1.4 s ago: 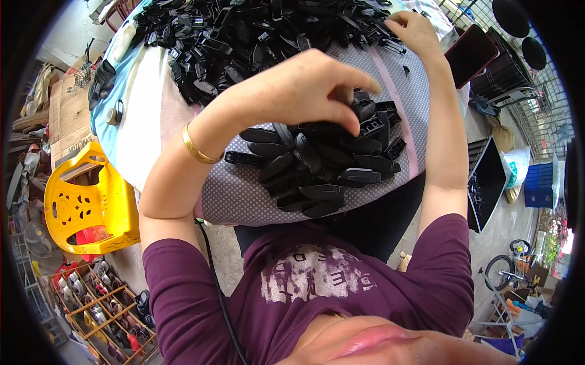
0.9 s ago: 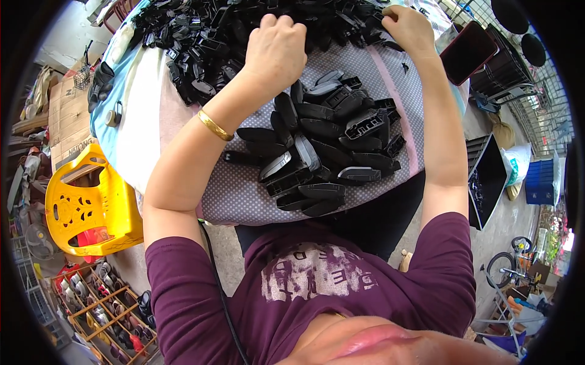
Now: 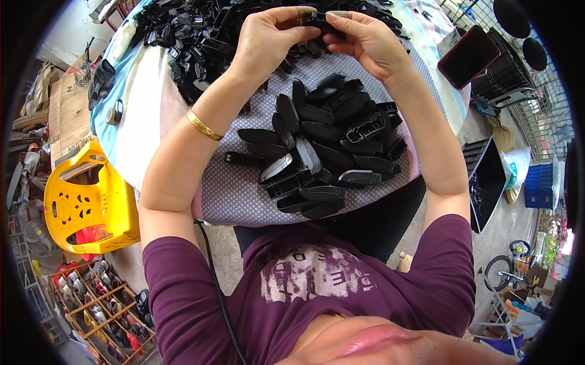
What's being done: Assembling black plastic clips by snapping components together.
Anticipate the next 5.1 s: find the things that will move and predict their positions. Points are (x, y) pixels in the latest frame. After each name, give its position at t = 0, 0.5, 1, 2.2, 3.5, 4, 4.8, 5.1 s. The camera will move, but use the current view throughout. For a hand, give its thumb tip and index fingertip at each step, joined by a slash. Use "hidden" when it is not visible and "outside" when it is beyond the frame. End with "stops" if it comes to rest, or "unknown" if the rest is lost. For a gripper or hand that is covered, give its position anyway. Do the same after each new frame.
black plastic clip: (313, 20) (316, 18) (321, 23) (344, 117) stops
black plastic clip: hidden hidden hidden (322, 14) (341, 64) (317, 102) stops
black plastic clip: hidden hidden hidden hidden hidden hidden (295, 18) (309, 12)
left hand: (305, 31)/(305, 12) (300, 13)/outside (302, 12)/(314, 1) (307, 31)/(306, 20) (342, 80)/(362, 50) (278, 51)/(298, 37) (280, 2)/(298, 9) (297, 24)/(307, 11)
right hand: (335, 17)/(324, 20) (312, 33)/(309, 33) (308, 44)/(304, 28) (343, 6)/outside (376, 30)/(370, 19) (385, 23)/(389, 11) (317, 30)/(312, 14) (322, 26)/(317, 11)

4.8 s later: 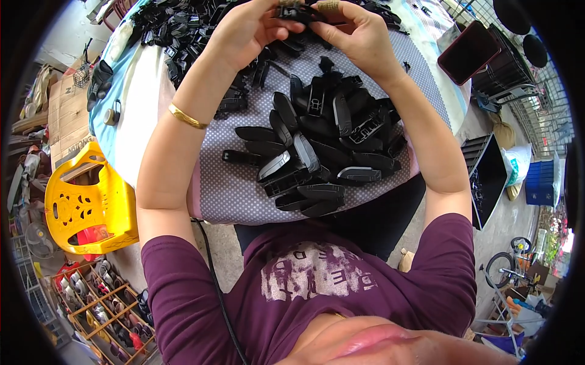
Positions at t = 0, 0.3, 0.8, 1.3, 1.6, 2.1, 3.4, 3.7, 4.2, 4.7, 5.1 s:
black plastic clip: (294, 14) (309, 8) (313, 17) (318, 25) (351, 96) (355, 101) hidden hidden hidden hidden hidden
black plastic clip: hidden hidden hidden hidden hidden (326, 70) (314, 18) (331, 47) (350, 103) stops
black plastic clip: hidden hidden hidden hidden hidden hidden hidden hidden (297, 47) (314, 11) (318, 11)
left hand: outside/(298, 5) (297, 20)/(307, 7) (302, 8)/outside (304, 15)/(315, 3) (353, 88)/(361, 72) (323, 75)/(318, 65) (298, 15)/(312, 2) (336, 56)/(349, 27) (294, 48)/(307, 37) (302, 21)/(306, 7) (307, 16)/(313, 6)
right hand: (317, 26)/(312, 10) (322, 22)/(317, 7) (315, 26)/(320, 10) (317, 42)/(314, 27) (416, 22)/(407, 10) (391, 28)/(391, 19) (308, 39)/(308, 25) (362, 26)/(353, 15) (395, 17)/(392, 14) (334, 13)/(324, 9) (328, 11)/(326, 3)

